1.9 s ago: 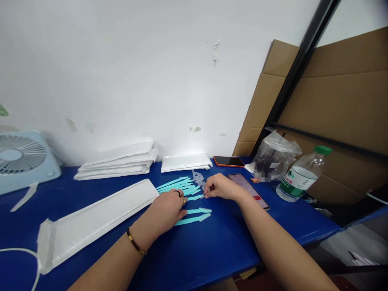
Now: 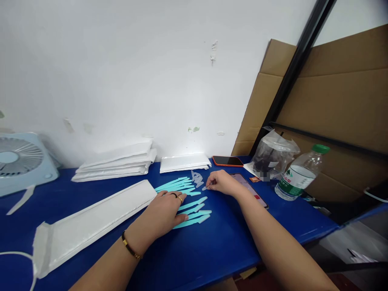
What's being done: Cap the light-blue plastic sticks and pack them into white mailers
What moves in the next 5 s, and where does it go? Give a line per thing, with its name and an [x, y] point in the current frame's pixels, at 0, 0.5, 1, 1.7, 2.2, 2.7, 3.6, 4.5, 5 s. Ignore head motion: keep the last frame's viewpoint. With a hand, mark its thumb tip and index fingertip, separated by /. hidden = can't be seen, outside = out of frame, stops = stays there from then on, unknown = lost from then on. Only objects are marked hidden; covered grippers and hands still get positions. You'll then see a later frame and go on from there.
bunch of light-blue plastic sticks: [185, 199] [186, 200] [186, 199] [188, 201] [187, 203] [187, 203] stops
left hand: [188, 216]/[190, 197] [190, 221]/[191, 202] [190, 221]/[192, 200] [190, 219]/[190, 196] [187, 213]/[186, 192] [188, 215]/[186, 194] [187, 210]/[186, 190] [188, 215]/[187, 194] [187, 215]/[187, 194]
right hand: [210, 187]/[207, 188] [205, 192]/[203, 192] [202, 196]/[201, 195] [201, 190]/[199, 190] [203, 183]/[202, 185] [204, 184]/[203, 185] [200, 182]/[197, 180] [201, 189]/[200, 188] [199, 192]/[199, 191]

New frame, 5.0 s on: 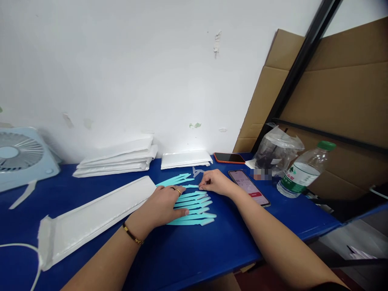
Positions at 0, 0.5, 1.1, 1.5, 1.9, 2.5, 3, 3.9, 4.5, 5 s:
left hand: [189, 211]/[188, 190] [190, 208]/[187, 187] [191, 212]/[189, 191] [192, 205]/[187, 186] [184, 194]/[186, 186] [176, 188]/[179, 189] [180, 186]/[181, 182] [178, 186]/[179, 181] [181, 187]/[181, 183] [181, 190]/[183, 184]
right hand: [200, 188]/[200, 188] [200, 178]/[196, 175] [201, 186]/[200, 183] [202, 174]/[198, 171] [211, 178]/[208, 178] [202, 184]/[200, 182] [199, 176]/[193, 172] [200, 175]/[198, 175] [203, 178]/[202, 177] [208, 179]/[204, 179]

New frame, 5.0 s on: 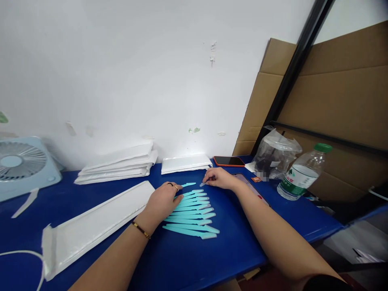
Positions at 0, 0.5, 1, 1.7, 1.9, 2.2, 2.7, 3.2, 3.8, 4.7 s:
bunch of light-blue plastic sticks: [190, 213] [190, 213] [190, 213] [197, 217] [202, 217] [202, 218] [198, 192] [204, 215] [217, 257] [223, 214]
white padded mailer: [101, 226] [101, 226] [101, 226] [101, 226] [101, 226] [101, 226] [101, 226] [101, 226] [101, 226] [124, 285]
left hand: [182, 195]/[183, 189] [182, 194]/[183, 188] [184, 195]/[184, 189] [196, 238]/[195, 201] [200, 230]/[198, 217] [200, 231]/[199, 222] [207, 206]/[202, 204] [200, 218]/[199, 212] [209, 247]/[205, 247] [153, 259]/[131, 219]
right hand: [208, 183]/[204, 183] [204, 182]/[203, 180] [204, 184]/[202, 184] [210, 234]/[196, 196] [210, 230]/[201, 219] [212, 235]/[205, 222] [206, 211]/[194, 188] [206, 229]/[200, 217] outside [230, 259]/[239, 252]

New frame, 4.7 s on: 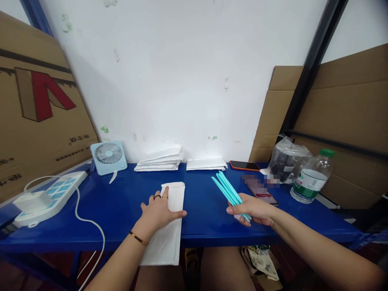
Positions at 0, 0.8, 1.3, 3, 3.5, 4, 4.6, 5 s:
bunch of light-blue plastic sticks: [230, 195] [205, 197] [204, 195] hidden hidden hidden hidden hidden
white padded mailer: [166, 225] [159, 200] [175, 201] [194, 169] [173, 150] [165, 151] stops
white padded mailer: [206, 162] [206, 162] [206, 162] [206, 162] [206, 162] [201, 160] [198, 176] [199, 170]
left hand: [183, 211]/[169, 191] [178, 208]/[182, 195] [194, 208]/[202, 189] [179, 204]/[183, 190] unknown
right hand: [229, 211]/[237, 213] [214, 207]/[215, 202] [213, 200]/[208, 191] [195, 159]/[203, 163] [185, 148]/[186, 146] [214, 161]/[213, 161] [230, 178]/[224, 169] [224, 179]/[216, 176]

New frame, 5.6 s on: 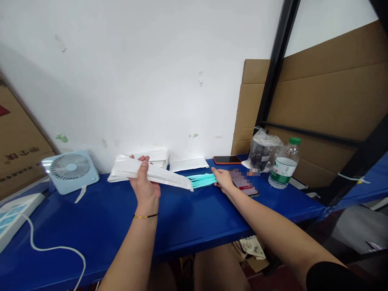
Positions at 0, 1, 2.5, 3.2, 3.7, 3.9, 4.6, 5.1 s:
white padded mailer: [153, 174] [130, 205] [126, 203] stops
bunch of light-blue plastic sticks: [203, 180] [196, 187] [192, 182] stops
left hand: [146, 162]/[134, 157] [164, 201]/[163, 180] [186, 181]/[184, 183] [183, 180]/[181, 180] [182, 179]/[178, 179] [190, 182]/[188, 183] [187, 186]/[184, 188] [189, 183]/[186, 184]
right hand: [211, 168]/[214, 175] [203, 170]/[204, 174] [203, 179]/[203, 178] [200, 180]/[202, 179] [207, 177]/[209, 177] [208, 182]/[208, 182] [199, 184]/[199, 182] [207, 184]/[206, 181]

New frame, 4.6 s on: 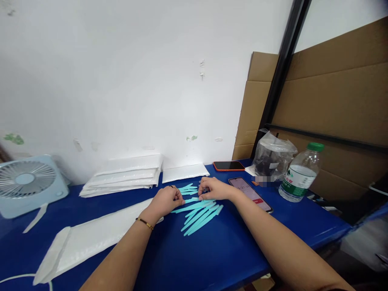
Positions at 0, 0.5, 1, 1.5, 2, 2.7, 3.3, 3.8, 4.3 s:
left hand: [185, 202]/[181, 204] [187, 199]/[184, 199] [189, 200]/[184, 203] [183, 194]/[180, 195] [182, 199]/[177, 201] [182, 199]/[176, 198] [187, 205]/[182, 202] [182, 203]/[179, 203] [192, 213]/[188, 215]
right hand: [200, 200]/[200, 197] [209, 198]/[208, 195] [208, 195]/[209, 193] [207, 187]/[209, 185] [210, 191]/[212, 189] [209, 191]/[210, 188] [213, 200]/[211, 196] [213, 194]/[214, 192] [213, 208]/[211, 206]

